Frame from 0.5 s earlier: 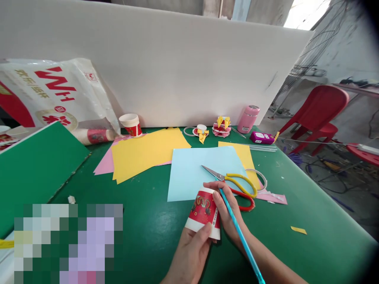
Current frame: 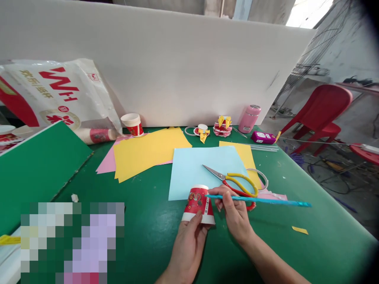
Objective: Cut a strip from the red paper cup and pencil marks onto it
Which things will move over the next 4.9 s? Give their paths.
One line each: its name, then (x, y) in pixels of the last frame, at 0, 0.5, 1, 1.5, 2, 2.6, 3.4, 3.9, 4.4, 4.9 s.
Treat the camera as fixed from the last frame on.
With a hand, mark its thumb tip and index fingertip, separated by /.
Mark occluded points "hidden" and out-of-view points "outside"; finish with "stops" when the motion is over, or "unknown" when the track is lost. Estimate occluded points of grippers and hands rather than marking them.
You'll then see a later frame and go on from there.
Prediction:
blue pencil: (256, 200) (249, 197) (246, 198) (246, 200) (247, 196) (243, 198) stops
left hand: (201, 209)/(203, 202) (204, 210)/(208, 203) (202, 211)/(205, 212) (202, 210)/(205, 207) (200, 210)/(204, 201) (200, 210)/(205, 201) (200, 210)/(204, 199) stops
right hand: (225, 192)/(210, 193) (208, 201)/(208, 205) (207, 203)/(206, 209) (205, 203)/(205, 210) (208, 201)/(210, 210) (204, 204)/(204, 209) (206, 202)/(206, 210) (206, 202)/(206, 209) (203, 202)/(205, 209) (206, 201)/(208, 209)

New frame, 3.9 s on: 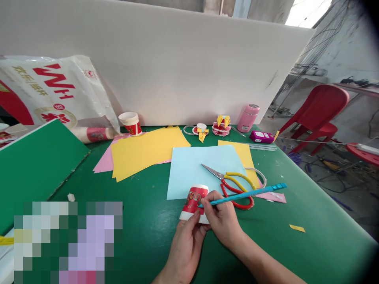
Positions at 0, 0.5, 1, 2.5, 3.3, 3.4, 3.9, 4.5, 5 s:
blue pencil: (242, 196) (240, 197) (241, 195) (242, 192) (241, 192) (241, 192) (239, 193) (242, 191) (241, 223)
right hand: (204, 201)/(205, 209) (202, 201)/(203, 209) (205, 200)/(206, 208) (206, 199)/(209, 208) (205, 200)/(207, 208) (205, 200)/(208, 207) (204, 200)/(204, 207) (206, 200)/(207, 207) (221, 187)/(217, 178)

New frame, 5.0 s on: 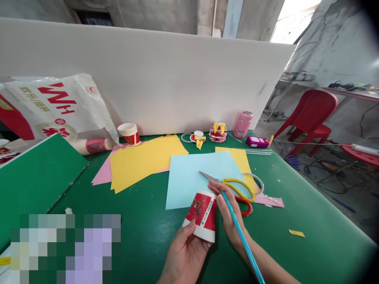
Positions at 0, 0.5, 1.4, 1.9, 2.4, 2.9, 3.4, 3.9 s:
blue pencil: (239, 230) (235, 235) (243, 203) (241, 204) (240, 205) (242, 201) (237, 202) (240, 199)
left hand: (195, 218)/(199, 204) (204, 223)/(201, 207) (201, 219)/(206, 207) (202, 218)/(207, 210) (203, 219)/(206, 210) (201, 218)/(205, 207) (202, 219)/(203, 205) (200, 218)/(204, 209)
right hand: (218, 195)/(214, 186) (210, 198)/(207, 190) (205, 210)/(206, 214) (203, 212)/(204, 216) (202, 212)/(202, 217) (205, 210)/(207, 216) (200, 210)/(201, 215) (204, 210)/(207, 216)

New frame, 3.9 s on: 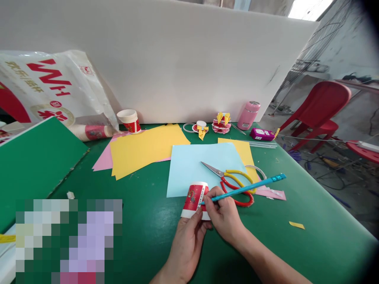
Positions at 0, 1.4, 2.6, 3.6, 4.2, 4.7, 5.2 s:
red and white paper cup: (196, 201) (196, 200) (195, 200) (195, 200) (195, 200) (195, 200) (206, 206)
blue pencil: (242, 189) (237, 190) (239, 189) (240, 188) (241, 189) (242, 188) (245, 215)
right hand: (205, 199)/(207, 205) (201, 198)/(203, 203) (204, 197)/(207, 203) (205, 197)/(208, 202) (205, 197)/(208, 203) (207, 197)/(210, 204) (226, 184)/(222, 175)

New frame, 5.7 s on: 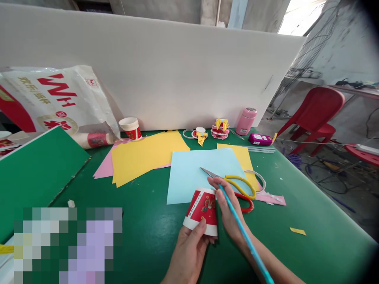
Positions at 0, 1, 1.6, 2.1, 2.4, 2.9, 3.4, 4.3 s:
blue pencil: (241, 227) (246, 200) (241, 200) (242, 201) (242, 201) (244, 199) (240, 199) (241, 196)
left hand: (205, 217)/(207, 210) (202, 214)/(206, 203) (202, 215)/(207, 206) (202, 214)/(205, 201) (203, 214)/(206, 201) (201, 213)/(202, 198) (201, 213)/(204, 200) (200, 213)/(207, 203)
right hand: (220, 189)/(216, 181) (207, 204)/(209, 207) (204, 205)/(207, 209) (203, 207)/(205, 212) (203, 207)/(206, 213) (205, 205)/(209, 211) (202, 205)/(206, 212) (205, 204)/(208, 209)

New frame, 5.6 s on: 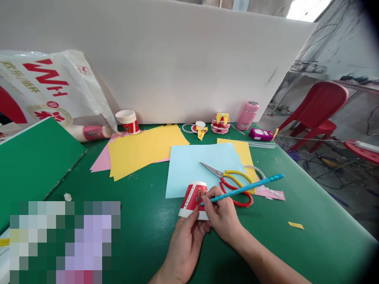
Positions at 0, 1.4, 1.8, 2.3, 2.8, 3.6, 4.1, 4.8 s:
red and white paper cup: (195, 201) (195, 201) (194, 202) (195, 201) (204, 206) (195, 201) stops
blue pencil: (240, 190) (238, 191) (240, 188) (243, 188) (237, 222) (242, 190) stops
right hand: (205, 198)/(208, 204) (201, 198)/(204, 204) (203, 198)/(207, 203) (206, 196)/(210, 202) (216, 187)/(214, 179) (206, 197)/(205, 201) (202, 199)/(204, 205) (204, 199)/(206, 205)

